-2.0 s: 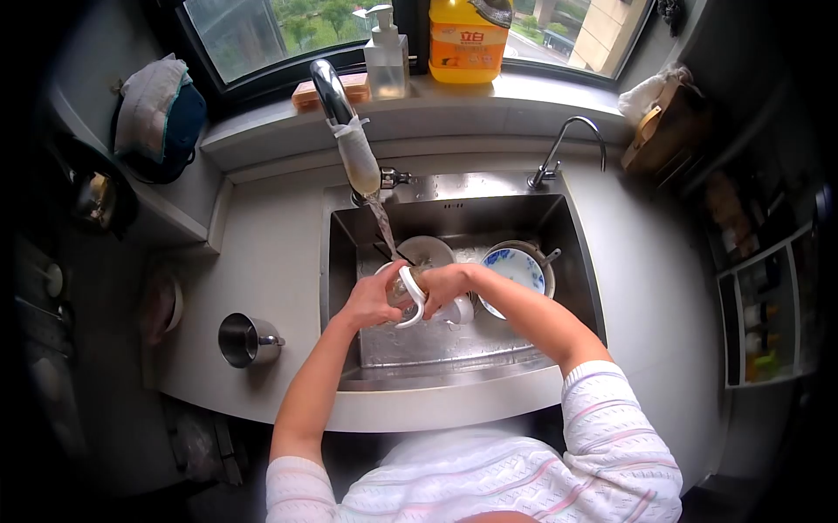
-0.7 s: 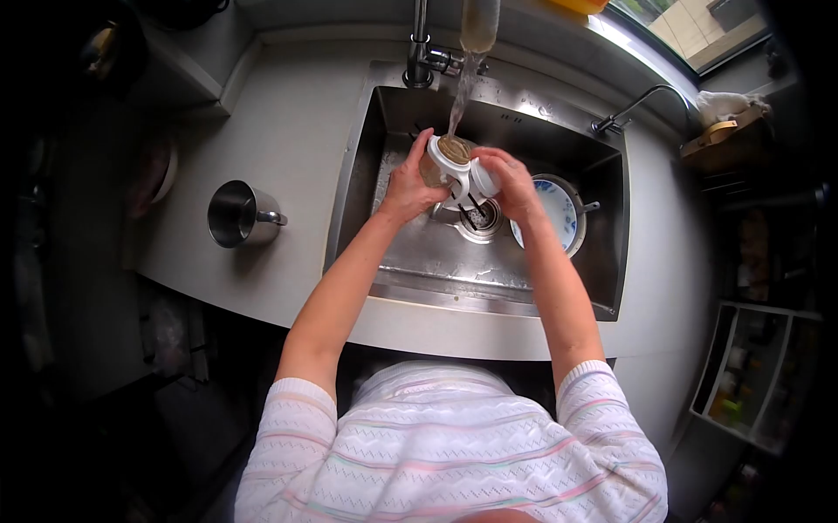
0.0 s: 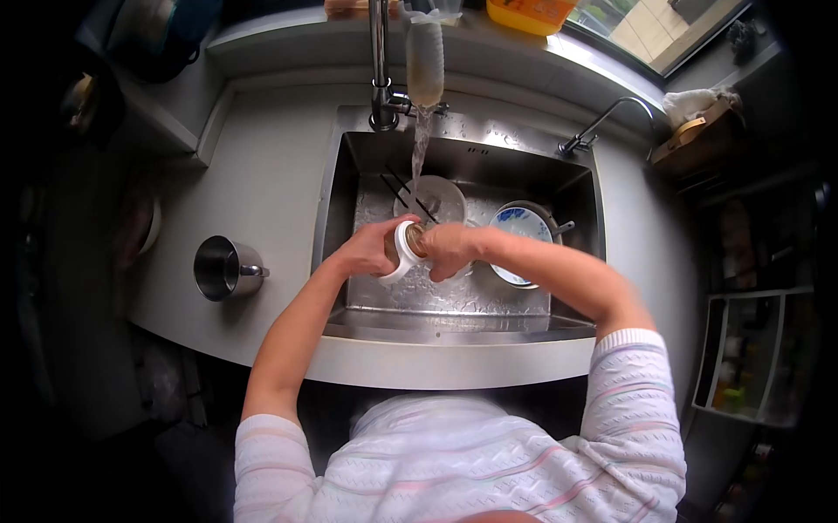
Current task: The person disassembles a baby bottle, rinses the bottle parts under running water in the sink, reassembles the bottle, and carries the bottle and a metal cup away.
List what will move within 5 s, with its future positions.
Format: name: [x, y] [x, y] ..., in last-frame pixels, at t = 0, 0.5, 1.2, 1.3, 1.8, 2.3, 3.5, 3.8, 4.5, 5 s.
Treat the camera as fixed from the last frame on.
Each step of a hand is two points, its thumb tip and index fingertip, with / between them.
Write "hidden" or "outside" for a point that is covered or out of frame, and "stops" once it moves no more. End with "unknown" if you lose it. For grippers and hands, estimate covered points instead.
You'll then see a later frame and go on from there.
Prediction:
clear baby bottle with white handles: [399, 247] [383, 242] [407, 216] [411, 208] [397, 249] [390, 226] [389, 229] [386, 231] [407, 218] [411, 216]
white bottle cap with nipple: [461, 267] [412, 216] [454, 199] [460, 203] [435, 233] [412, 228] [408, 208] [408, 217] [447, 219] [452, 217]
left hand: [402, 266]/[416, 217] [392, 265]/[392, 217] [418, 239]/[404, 189] [422, 231]/[405, 180] [392, 263]/[387, 234] [385, 243]/[389, 197] [394, 250]/[382, 198] [392, 250]/[378, 200] [412, 238]/[397, 186] [419, 237]/[399, 185]
right hand: [434, 269]/[421, 258] [407, 194]/[402, 199] [451, 176]/[449, 184] [456, 184]/[454, 186] [446, 210]/[433, 218] [421, 205]/[400, 219] [418, 185]/[399, 198] [406, 197]/[397, 201] [442, 201]/[440, 203] [446, 201]/[445, 199]

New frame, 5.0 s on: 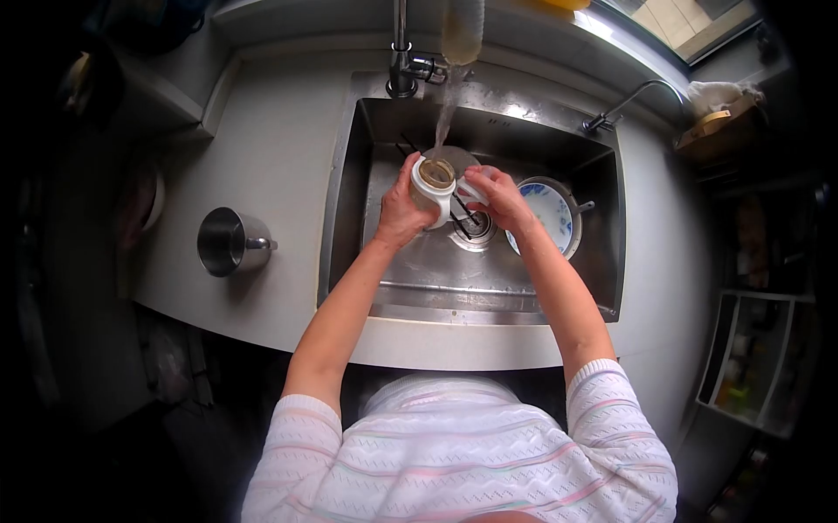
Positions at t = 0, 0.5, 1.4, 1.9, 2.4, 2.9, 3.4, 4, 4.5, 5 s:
clear baby bottle with white handles: [431, 187] [430, 185] [437, 183] [442, 204] [445, 213] [439, 220] [454, 236] [480, 238] [472, 268] [463, 247]
white bottle cap with nipple: [473, 190] [484, 134] [461, 136] [474, 196] [443, 180] [460, 209] [485, 234] [502, 203] [507, 226] [486, 203]
left hand: [438, 209]/[418, 153] [438, 208]/[415, 152] [440, 208]/[421, 153] [447, 230]/[432, 171] [443, 235]/[434, 180] [445, 251]/[440, 177] [448, 262]/[453, 205] [491, 269]/[490, 217] [483, 281]/[491, 241] [479, 260]/[475, 227]
right hand: [468, 173]/[465, 171] [475, 122]/[476, 114] [441, 142]/[443, 113] [450, 224]/[443, 181] [426, 192]/[414, 150] [442, 200]/[431, 165] [452, 222]/[453, 208] [495, 215]/[494, 187] [509, 242]/[491, 210] [481, 208]/[476, 195]

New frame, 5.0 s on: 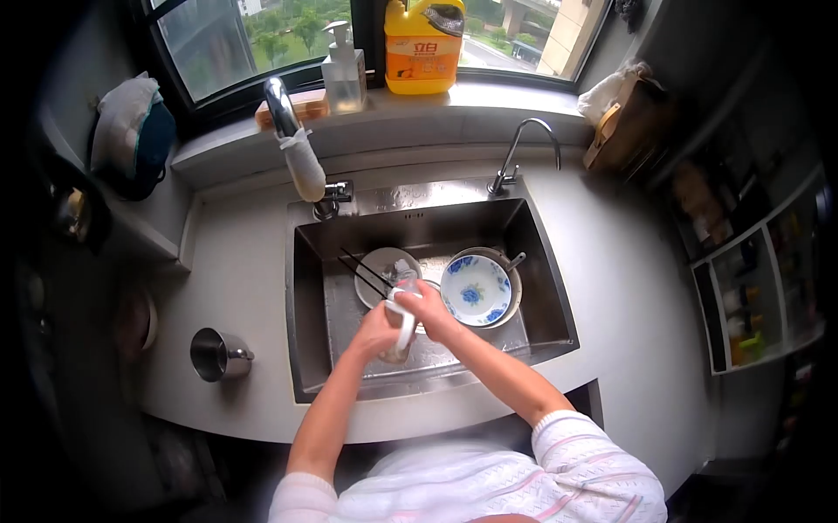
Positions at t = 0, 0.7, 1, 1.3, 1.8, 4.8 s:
clear baby bottle with white handles: [398, 329] [396, 325] [390, 328] [390, 335] [401, 321] [357, 334]
white bottle cap with nipple: [406, 289] [395, 295] [401, 292] [402, 309] [433, 288] [446, 307]
left hand: [412, 336]/[407, 311] [407, 331]/[405, 309] [408, 333]/[401, 312] [403, 338]/[387, 317] [410, 324]/[414, 317] [358, 324]/[342, 296]
right hand: [400, 294]/[398, 284] [397, 294]/[393, 286] [396, 289]/[392, 288] [400, 296]/[394, 305] [435, 277]/[423, 279] [447, 306]/[444, 284]

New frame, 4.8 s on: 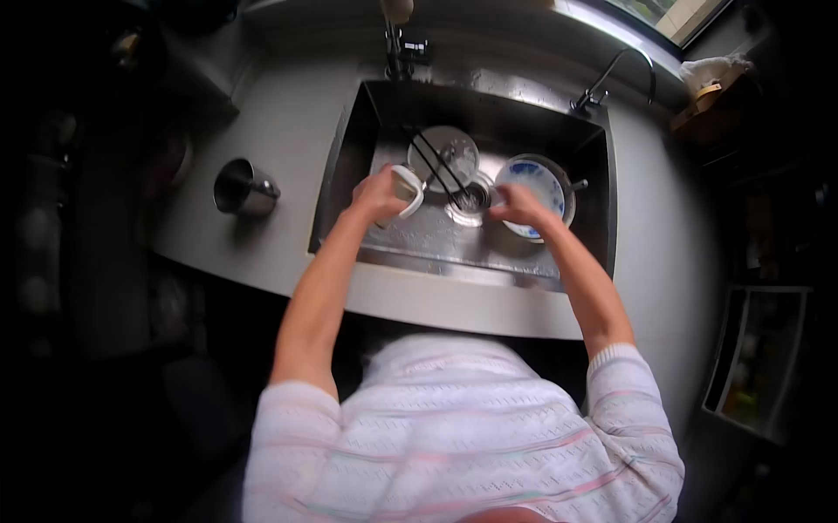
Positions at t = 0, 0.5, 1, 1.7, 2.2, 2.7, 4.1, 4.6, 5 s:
clear baby bottle with white handles: [397, 196] [394, 192] [387, 190] [375, 175] [363, 228] [266, 315] [198, 379] [217, 360] [213, 363]
white bottle cap with nipple: [496, 197] [518, 182] [517, 183] [512, 158] [395, 150] [251, 260] [164, 351] [186, 328] [183, 330]
left hand: [401, 186]/[393, 154] [392, 191]/[386, 156] [382, 187]/[375, 155] [383, 180]/[394, 160] [347, 236]/[390, 196] [250, 321]/[289, 286] [190, 391]/[201, 350] [218, 369]/[220, 339] [210, 373]/[220, 340]
right hand: [498, 196]/[501, 174] [499, 174]/[501, 147] [516, 162]/[517, 144] [502, 165]/[499, 149] [405, 137]/[385, 130] [249, 267]/[244, 238] [168, 366]/[162, 339] [182, 347]/[189, 318] [181, 354]/[184, 316]

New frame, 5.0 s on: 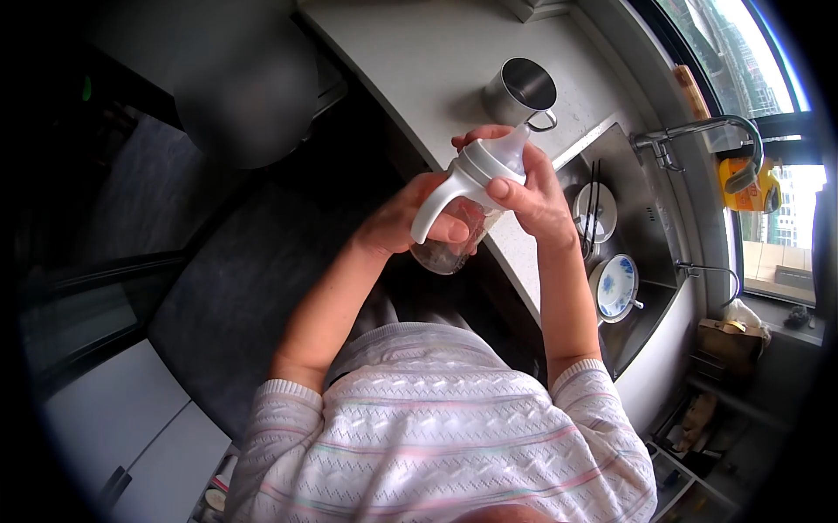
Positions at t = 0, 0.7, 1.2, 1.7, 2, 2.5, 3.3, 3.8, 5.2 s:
clear baby bottle with white handles: [453, 220] [460, 235] [456, 222] [456, 185] [451, 196] [456, 202] [280, 226] [239, 306] [103, 231]
white bottle cap with nipple: [495, 160] [509, 166] [500, 163] [486, 149] [480, 156] [482, 160] [298, 214] [244, 282] [100, 219]
stainless steel cup: [520, 92] [520, 92] [520, 92] [520, 92] [520, 92] [520, 92] [520, 92] [520, 92] [85, 76]
left hand: [461, 234]/[486, 206] [431, 239]/[512, 213] [459, 241]/[495, 201] [466, 200]/[446, 131] [466, 213]/[453, 143] [470, 217]/[458, 154] [286, 239]/[279, 204] [248, 310]/[232, 297] [101, 224]/[104, 226]
right hand: [495, 190]/[469, 137] [535, 208]/[474, 140] [504, 194]/[470, 137] [464, 148]/[473, 137] [503, 177]/[490, 123] [490, 178]/[490, 124] [570, 137]/[570, 128] [538, 119]/[523, 128] [82, 78]/[84, 85]

